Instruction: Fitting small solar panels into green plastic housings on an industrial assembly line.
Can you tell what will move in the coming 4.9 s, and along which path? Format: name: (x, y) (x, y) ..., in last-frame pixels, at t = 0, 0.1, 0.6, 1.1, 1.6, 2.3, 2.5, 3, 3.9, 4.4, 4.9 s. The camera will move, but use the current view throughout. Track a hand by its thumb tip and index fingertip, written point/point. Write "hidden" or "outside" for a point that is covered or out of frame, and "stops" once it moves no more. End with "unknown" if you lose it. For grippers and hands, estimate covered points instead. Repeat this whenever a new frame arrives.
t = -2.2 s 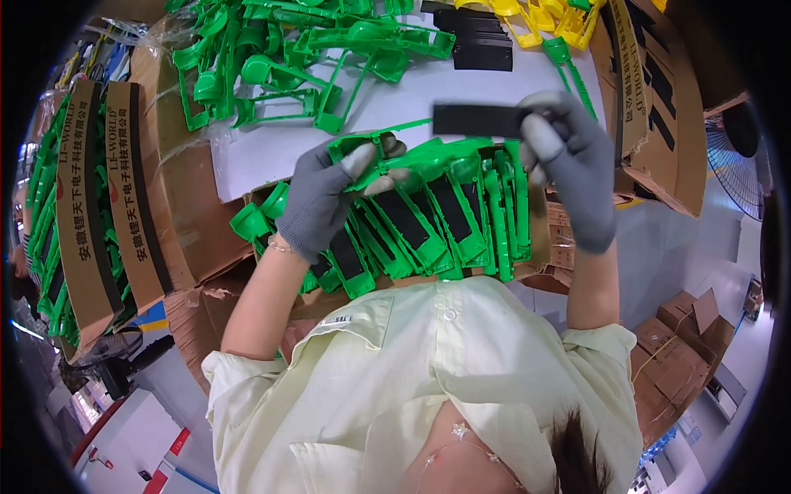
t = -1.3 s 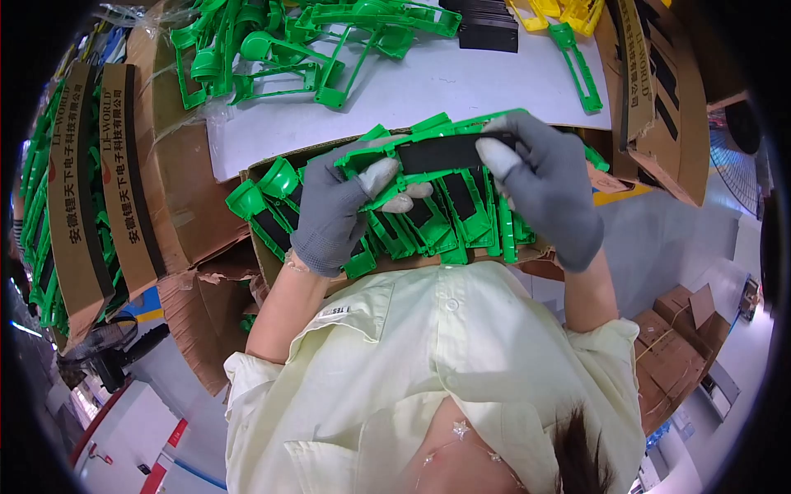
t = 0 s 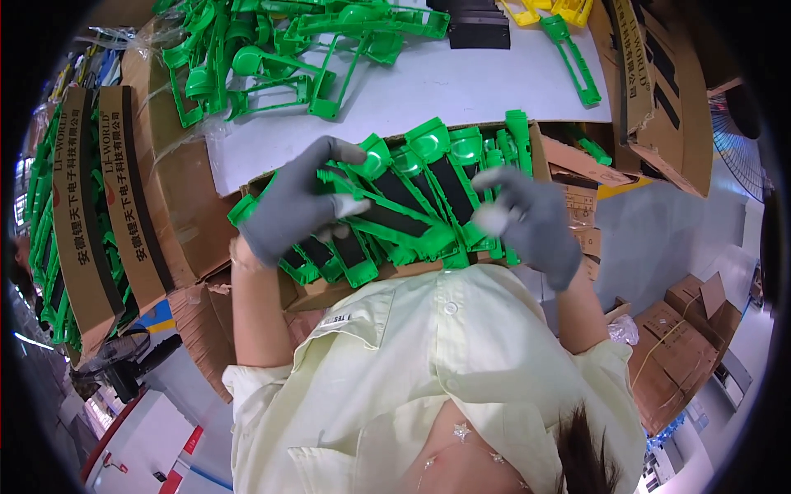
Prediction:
green plastic housing: (383, 212) (382, 200) (338, 228) (338, 228) (338, 228) hidden hidden hidden hidden hidden hidden
black solar panel: (393, 220) (387, 203) (340, 237) (340, 237) (340, 237) hidden hidden hidden hidden hidden hidden
green plastic housing: (272, 95) (272, 95) (272, 95) (248, 109) (259, 113) (418, 168) (423, 166) (426, 180) (416, 184) (396, 249) (340, 234)
black solar panel: hidden hidden (483, 45) (522, 52) (496, 97) (458, 113) (483, 148) (454, 175) (436, 185) (409, 251) (349, 242)
left hand: (367, 202)/(359, 167) (363, 189)/(347, 147) (264, 122)/(268, 87) (235, 115)/(233, 95) (261, 95)/(247, 83) (385, 181)/(396, 157) (376, 179)/(386, 153) (386, 185)/(394, 159) (399, 197)/(402, 174) (375, 249)/(379, 230) (257, 159)/(244, 125)
right hand: (482, 203)/(486, 186) (503, 135)/(507, 120) (502, 58)/(505, 41) (525, 67)/(531, 63) (523, 105)/(523, 101) (502, 109)/(508, 96) (526, 140)/(523, 131) (473, 168)/(476, 166) (478, 173)/(502, 155) (455, 243)/(458, 224) (508, 92)/(511, 79)

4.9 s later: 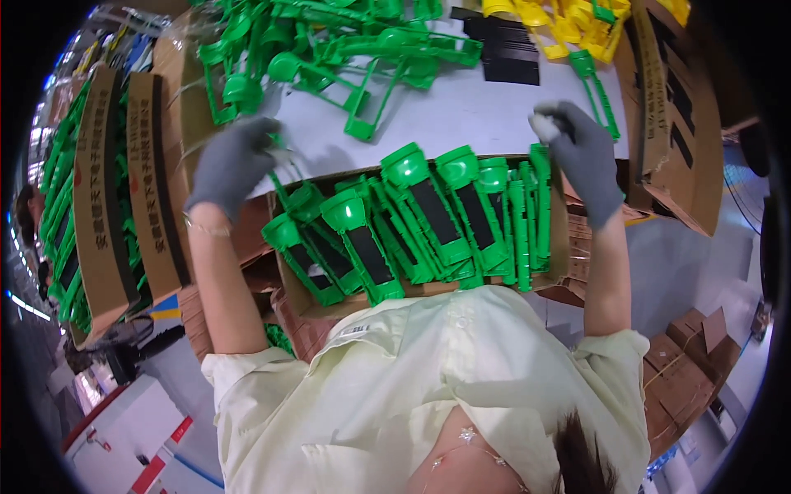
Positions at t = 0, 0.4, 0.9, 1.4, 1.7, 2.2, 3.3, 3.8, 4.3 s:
green plastic housing: (282, 179) (280, 169) (330, 147) (430, 200) (436, 207) (473, 239) (509, 227) stops
black solar panel: (512, 77) (515, 74) (513, 102) (452, 193) (457, 201) (483, 244) (511, 235) stops
green plastic housing: (423, 44) (423, 44) (423, 44) (423, 44) (423, 44) hidden (422, 44) (433, 25) (354, 2)
black solar panel: hidden hidden hidden (511, 79) (511, 79) (511, 79) (512, 75) (513, 82) (570, 35)
left hand: (288, 163)/(278, 127) (267, 146)/(261, 116) (276, 171)/(283, 146) (385, 198)/(395, 177) (405, 208)/(412, 185) (460, 234)/(465, 217) (415, 42)/(406, 19) (456, 21)/(461, 12) (402, 47)/(422, 39)
right hand: (537, 125)/(541, 112) (530, 86)/(533, 68) (540, 124)/(530, 111) (481, 190)/(481, 174) (477, 199)/(482, 182) (515, 255)/(522, 243) (531, 87)/(536, 67) (526, 96)/(539, 87) (560, 54)/(555, 55)

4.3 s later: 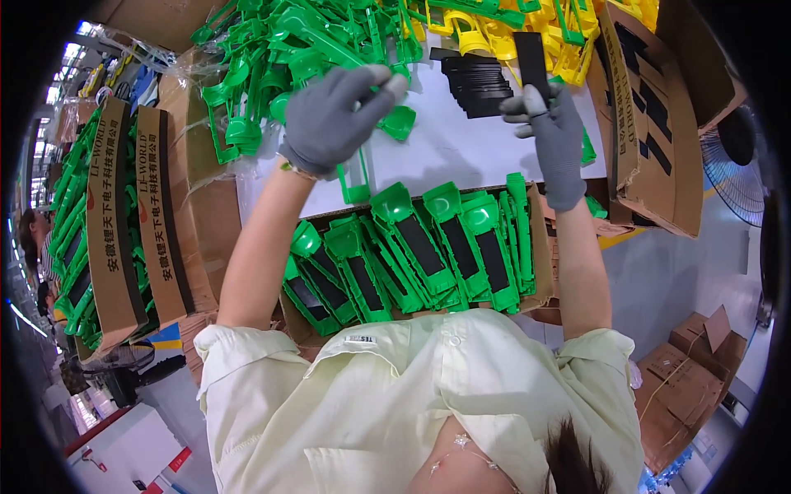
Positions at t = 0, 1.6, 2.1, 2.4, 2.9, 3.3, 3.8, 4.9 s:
green plastic housing: (340, 56) (420, 193) (438, 218) (435, 222) (430, 266) (389, 280) (397, 282) (397, 282)
black solar panel: (533, 68) (466, 206) (451, 214) (446, 220) (441, 267) (394, 289) (401, 290) (401, 290)
green plastic housing: hidden hidden hidden hidden hidden hidden (322, 111) (372, 151)
black solar panel: hidden hidden hidden hidden hidden (487, 113) (492, 113) (515, 145)
left hand: (382, 97)/(399, 89) (389, 214)/(395, 185) (400, 226)/(408, 205) (412, 231)/(414, 213) (409, 267)/(412, 252) (375, 259)/(373, 217) (319, 131)/(351, 118) (337, 159)/(342, 143)
right hand: (526, 87)/(523, 88) (500, 203)/(493, 194) (478, 203)/(478, 204) (472, 215)/(484, 204) (471, 267)/(478, 258) (498, 262)/(501, 232) (506, 114)/(502, 95) (550, 146)/(547, 137)

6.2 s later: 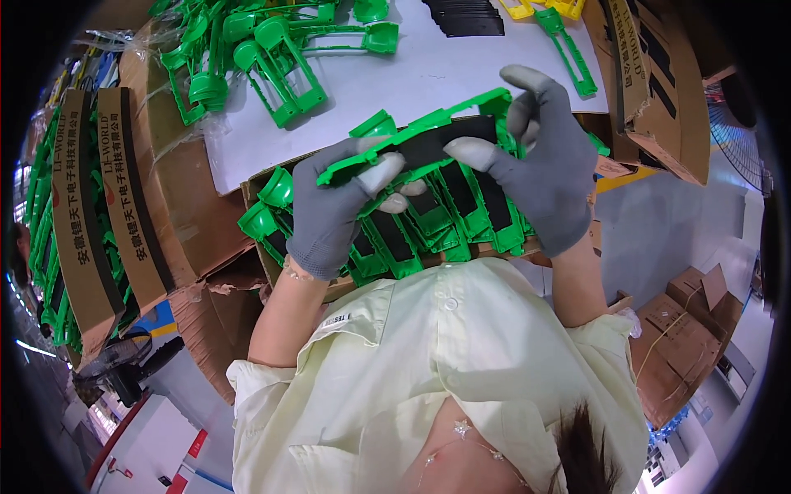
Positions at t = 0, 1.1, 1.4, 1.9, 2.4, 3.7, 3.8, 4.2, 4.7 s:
green plastic housing: (417, 148) (421, 196) (433, 194) (434, 207) stops
black solar panel: (439, 144) (429, 206) (436, 200) hidden hidden hidden hidden hidden hidden
green plastic housing: (350, 38) (350, 38) (350, 38) (355, 31) (372, 61) (426, 149) (430, 153) (420, 157) (382, 166)
black solar panel: hidden hidden (475, 27) (474, 27) (473, 50) (457, 141) (458, 147) (437, 159) (395, 168)
left hand: (385, 158)/(393, 146) (398, 175)/(376, 116) (407, 173)/(404, 119) (392, 43)/(358, 31) (383, 69)/(410, 44) (392, 153)/(401, 135) (396, 158)/(404, 139) (399, 165)/(405, 144) (360, 171)/(359, 150)
right hand: (478, 135)/(510, 86) (459, 239)/(477, 227) (490, 206)/(500, 181) (493, 37)/(492, 19) (467, 55)/(466, 37) (481, 135)/(482, 119) (478, 139)/(482, 127) (501, 112)/(524, 91) (438, 159)/(453, 148)

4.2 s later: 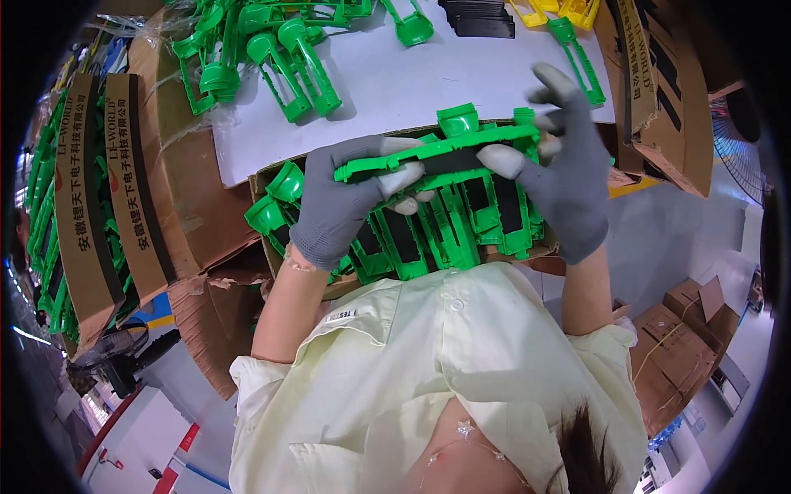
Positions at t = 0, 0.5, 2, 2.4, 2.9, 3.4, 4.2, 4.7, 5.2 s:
green plastic housing: (435, 158) (395, 165) (305, 218) stops
black solar panel: (451, 161) (408, 168) (311, 225) stops
green plastic housing: (278, 77) (278, 77) (271, 98) (256, 126) (327, 113) (414, 146) (423, 167) (369, 168) (253, 254)
black solar panel: hidden hidden (480, 35) (494, 52) (512, 59) (441, 136) (438, 164) (386, 166) (260, 258)
left hand: (413, 165)/(418, 145) (374, 169)/(374, 149) (263, 49)/(239, 57) (216, 145)/(217, 121) (269, 142)/(275, 115) (367, 152)/(376, 136) (398, 170)/(403, 149) (339, 174)/(340, 159) (233, 243)/(232, 232)
right hand: (514, 117)/(536, 98) (450, 161)/(465, 150) (496, 37)/(498, 23) (495, 60)/(506, 44) (517, 67)/(516, 63) (458, 130)/(466, 119) (470, 152)/(476, 129) (421, 163)/(437, 149) (458, 179)/(458, 138)

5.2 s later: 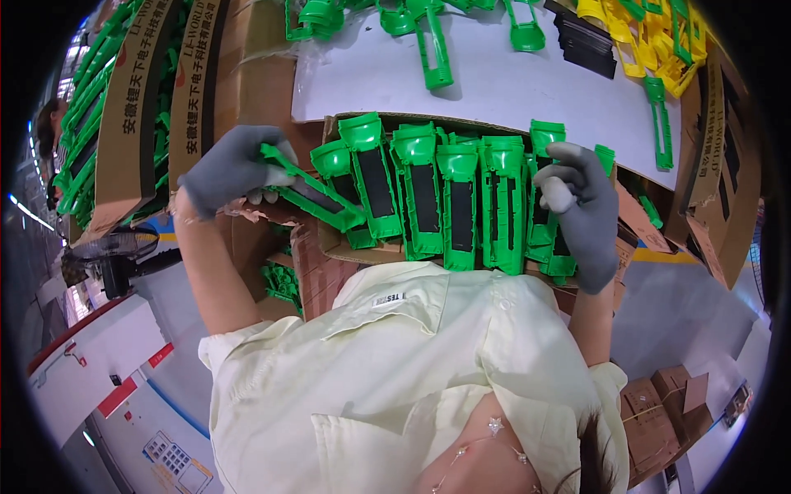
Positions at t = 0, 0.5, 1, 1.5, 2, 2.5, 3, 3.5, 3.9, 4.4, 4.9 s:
green plastic housing: (311, 191) (343, 194) (343, 194) (343, 194) (343, 194) (343, 194) (343, 194) (343, 194) hidden hidden hidden
black solar panel: (316, 198) (347, 201) (347, 201) (347, 201) (347, 201) (347, 201) (347, 201) (347, 201) hidden hidden hidden
green plastic housing: (431, 40) (431, 40) (403, 49) (427, 73) (502, 133) (509, 142) (515, 151) (366, 134) (349, 179) (336, 180) (336, 180)
black solar panel: hidden (593, 62) (584, 70) (622, 84) (541, 135) (536, 141) (535, 153) (381, 140) (354, 186) (340, 186) (340, 186)
green plastic housing: hidden hidden hidden (399, 1) (399, 1) (399, 1) (399, 1) (399, 1) (399, 1) (386, 8) (362, 9)
black solar panel: hidden hidden hidden hidden (587, 72) (587, 72) (587, 72) (587, 72) (587, 72) (580, 72) (615, 83)
left hand: (294, 174)/(295, 163) (387, 37)/(360, 25) (383, 14)/(375, 3) (366, 73)/(377, 59) (458, 126)/(467, 115) (476, 134)/(485, 124) (489, 146)/(495, 133) (333, 124)/(340, 104) (326, 155)/(312, 118) (384, 25)/(356, 21) (314, 38)/(323, 36)
right hand: (536, 188)/(545, 151) (588, 115)/(591, 103) (596, 82)/(600, 68) (626, 94)/(625, 89) (559, 134)/(554, 126) (550, 139)/(553, 135) (558, 146)/(582, 130) (544, 163)/(550, 130) (566, 151)/(570, 125) (597, 83)/(603, 69) (612, 88)/(615, 89)

